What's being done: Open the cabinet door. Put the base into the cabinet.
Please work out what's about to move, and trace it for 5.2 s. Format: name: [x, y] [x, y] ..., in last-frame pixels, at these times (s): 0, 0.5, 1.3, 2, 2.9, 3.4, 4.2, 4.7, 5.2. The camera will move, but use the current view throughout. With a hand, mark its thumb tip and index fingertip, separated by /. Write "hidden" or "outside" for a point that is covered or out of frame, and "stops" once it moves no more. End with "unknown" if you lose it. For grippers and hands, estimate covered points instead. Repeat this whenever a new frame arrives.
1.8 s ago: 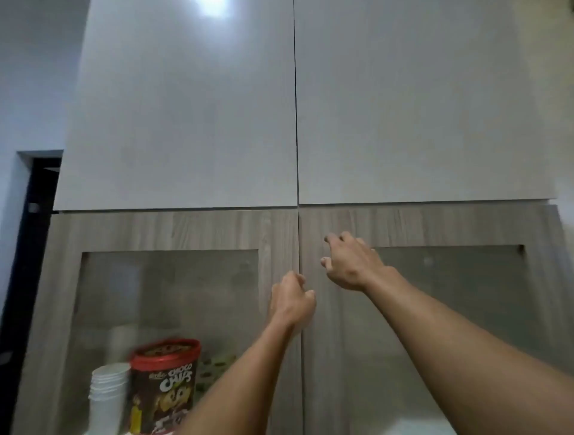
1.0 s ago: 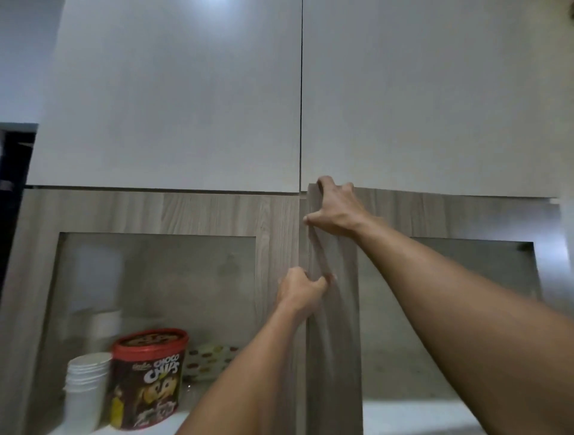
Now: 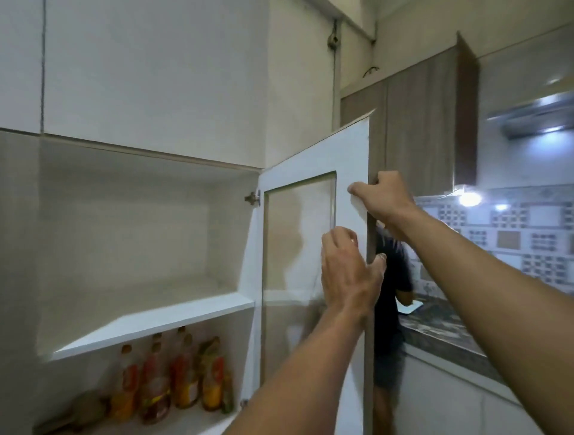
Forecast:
glass-panelled wooden cabinet door: [309, 309] [344, 294] [338, 298] stops
left hand: [385, 252]/[358, 236] [446, 281]/[413, 262] [428, 278]/[404, 262] [193, 284]/[170, 272] outside unknown
right hand: [349, 186]/[359, 194] [435, 228]/[435, 227] [439, 220]/[448, 202] [206, 274]/[215, 249] outside outside outside outside outside

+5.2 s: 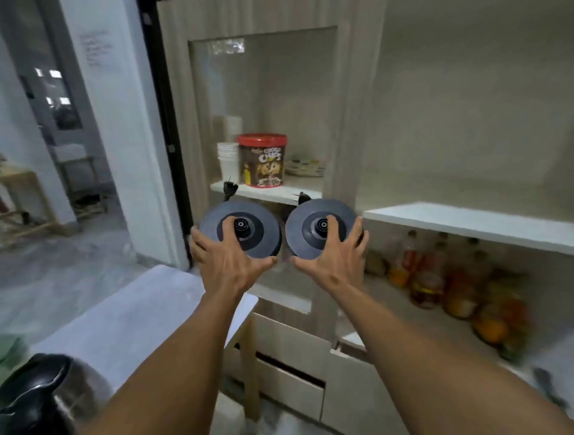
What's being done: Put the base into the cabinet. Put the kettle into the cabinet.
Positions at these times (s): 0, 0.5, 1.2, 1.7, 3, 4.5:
round black kettle base: [240, 229] [447, 201] [477, 187] [463, 190] hidden hidden
round black kettle base: [321, 229] [550, 228] [555, 207] [531, 201] hidden hidden
steel electric kettle with black handle: [49, 399] [49, 399] [49, 399] [49, 399] [49, 399] [67, 417]
left hand: [276, 253]/[231, 220] [481, 234]/[437, 192] [503, 207]/[465, 180] [489, 204]/[449, 184] [317, 312]/[267, 277] outside
right hand: [292, 256]/[330, 215] [506, 245]/[573, 214] [521, 216]/[568, 199] [500, 202]/[533, 197] [322, 318]/[324, 268] [51, 434]/[65, 429]

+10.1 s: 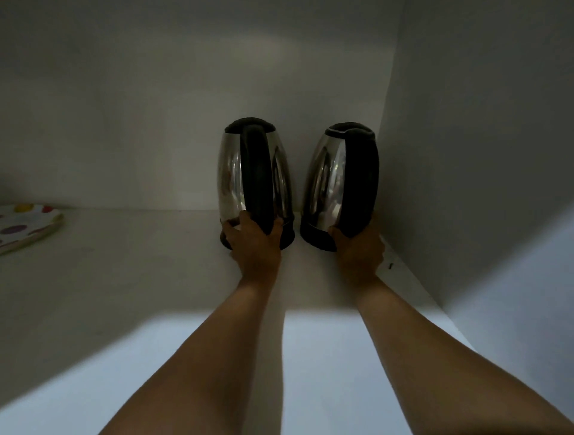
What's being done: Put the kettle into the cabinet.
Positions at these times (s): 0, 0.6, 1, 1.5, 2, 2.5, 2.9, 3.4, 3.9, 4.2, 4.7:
left hand: [282, 218]/[254, 215] [49, 394]/[13, 345] unknown
right hand: [329, 229]/[363, 217] [213, 322]/[244, 276] unknown

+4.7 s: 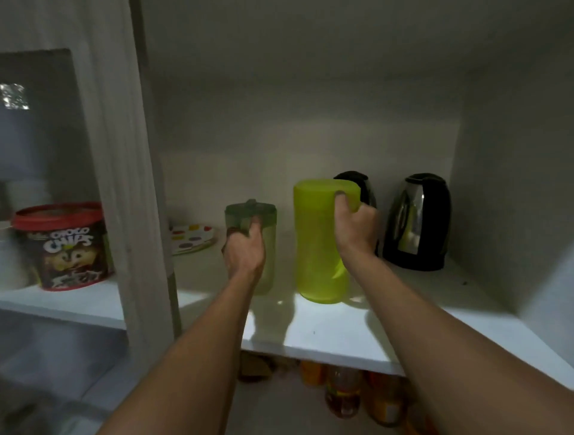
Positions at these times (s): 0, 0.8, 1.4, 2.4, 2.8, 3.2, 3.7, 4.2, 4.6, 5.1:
large lime-green pitcher: [326, 239] [291, 208] [293, 203] stops
small translucent pitcher with green lid: [251, 246] [250, 214] stops
left hand: [252, 213]/[250, 232] [252, 194]/[246, 206] [268, 207]/[229, 211] [102, 371]/[68, 343] unknown
right hand: [341, 190]/[337, 211] [289, 188]/[297, 203] [289, 198]/[309, 203] [163, 338]/[208, 308] unknown

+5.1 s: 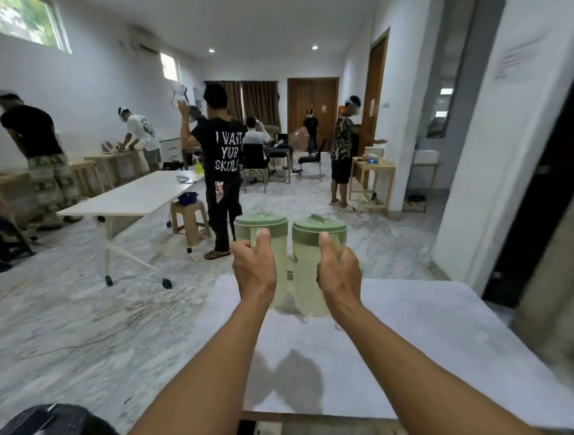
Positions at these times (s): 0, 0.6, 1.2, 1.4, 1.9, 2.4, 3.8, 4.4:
small translucent pitcher with green lid: [262, 258] outside hidden hidden hidden hidden hidden hidden
small translucent pitcher with green lid: [318, 265] outside hidden hidden hidden hidden hidden hidden
left hand: [260, 226]/[258, 244] outside unknown

